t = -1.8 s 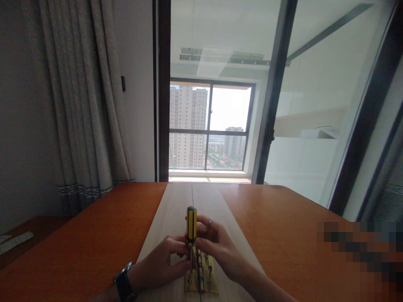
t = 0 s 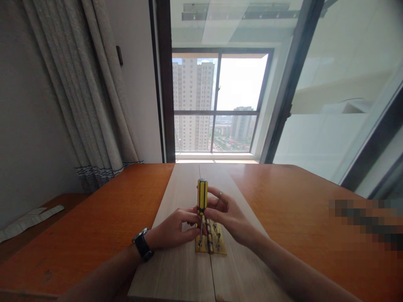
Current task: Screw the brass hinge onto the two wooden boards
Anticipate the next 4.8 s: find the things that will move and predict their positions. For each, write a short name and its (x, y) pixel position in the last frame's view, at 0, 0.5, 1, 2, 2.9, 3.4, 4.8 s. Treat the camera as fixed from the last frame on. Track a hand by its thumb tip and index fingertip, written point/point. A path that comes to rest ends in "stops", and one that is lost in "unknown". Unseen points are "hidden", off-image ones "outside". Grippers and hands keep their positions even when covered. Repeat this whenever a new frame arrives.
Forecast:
yellow and black screwdriver: (202, 205) (204, 205) (205, 204) (208, 202) stops
left hand: (204, 233)/(206, 238) (205, 234)/(207, 238) (207, 235)/(208, 237) (207, 233)/(207, 236) (207, 235)/(205, 236) (208, 234)/(205, 237) (210, 249)/(197, 245)
right hand: (205, 213)/(198, 190) (203, 215)/(199, 201) (201, 218)/(196, 201) (207, 207)/(198, 198) (200, 211)/(198, 196) (205, 206)/(199, 195) (208, 201)/(203, 188)

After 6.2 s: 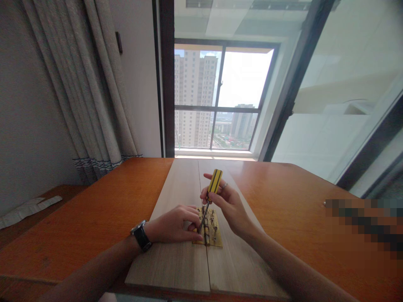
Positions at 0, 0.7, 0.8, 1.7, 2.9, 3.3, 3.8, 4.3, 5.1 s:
left hand: (205, 242)/(192, 236) (205, 239)/(192, 235) (205, 239)/(193, 235) (200, 235)/(193, 236) (201, 238)/(191, 235) (204, 240)/(194, 236) (203, 239)/(194, 237) (204, 239)/(194, 237) (201, 229)/(194, 230)
right hand: (208, 192)/(205, 176) (206, 196)/(201, 180) (206, 197)/(203, 176) (203, 197)/(202, 176) (202, 198)/(201, 181) (206, 195)/(200, 186) (201, 200)/(200, 183) (205, 197)/(202, 182) (215, 184)/(214, 170)

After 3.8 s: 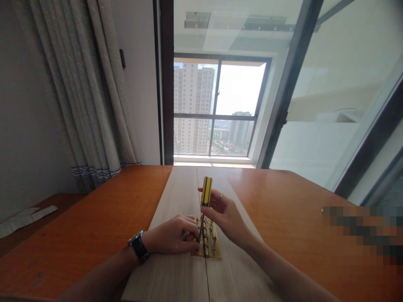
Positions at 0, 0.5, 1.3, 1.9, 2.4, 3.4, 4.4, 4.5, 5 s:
yellow and black screwdriver: (205, 200) (203, 201) (215, 196) (223, 186) (226, 186) (214, 198) (214, 207) (215, 207) (215, 210)
left hand: (202, 251)/(193, 248) (203, 251)/(193, 249) (200, 240)/(193, 241) (191, 207)/(190, 210) (200, 212)/(200, 213) (199, 215)/(201, 217) stops
right hand: (200, 210)/(198, 192) (203, 206)/(201, 192) (213, 193)/(212, 179) (221, 182)/(224, 177) (225, 180)/(227, 176) (210, 198)/(209, 186) (210, 209)/(206, 191) (211, 210)/(206, 193) (207, 215)/(211, 202)

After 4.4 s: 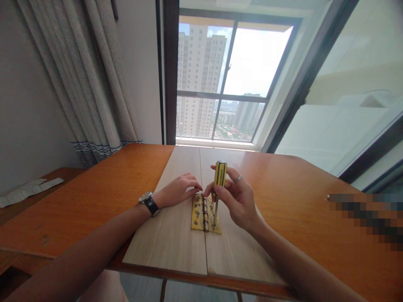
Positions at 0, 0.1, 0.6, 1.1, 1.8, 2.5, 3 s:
yellow and black screwdriver: (219, 185) (219, 184) (220, 188) (214, 192) (218, 196) stops
right hand: (215, 187)/(211, 169) (215, 187)/(211, 170) (211, 192)/(215, 180) (211, 201)/(206, 204) (223, 207)/(209, 200) (221, 195)/(208, 203) (222, 186)/(207, 198)

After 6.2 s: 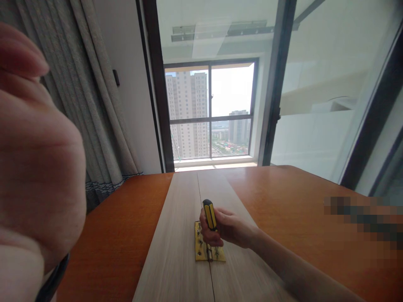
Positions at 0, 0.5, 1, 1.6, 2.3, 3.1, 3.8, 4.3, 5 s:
right hand: (214, 209)/(207, 229) (214, 210)/(205, 227) (219, 214)/(208, 221) (218, 210)/(206, 224) (217, 215)/(202, 216) (215, 217)/(205, 219) (212, 223)/(202, 222) (210, 230)/(201, 222) (215, 235)/(201, 223)

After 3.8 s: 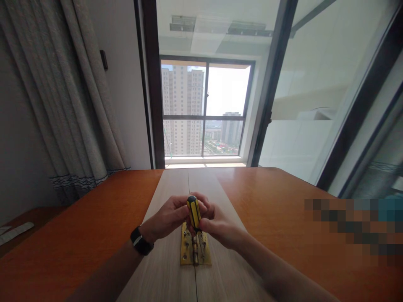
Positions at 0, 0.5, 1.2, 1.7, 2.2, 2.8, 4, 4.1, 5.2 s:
left hand: (189, 208)/(202, 214) (191, 217)/(201, 210) (194, 222)/(201, 216) (194, 218)/(205, 219) (198, 227)/(200, 214) (194, 224)/(197, 213) (189, 209)/(205, 216) (190, 211)/(202, 217) (195, 213)/(200, 210)
right hand: (200, 227)/(190, 225) (197, 235)/(188, 224) (203, 240)/(189, 226) (203, 228)/(192, 238) (201, 222)/(191, 225) (200, 236)/(187, 229) (202, 218)/(190, 228) (203, 217)/(191, 231) (200, 209)/(190, 225)

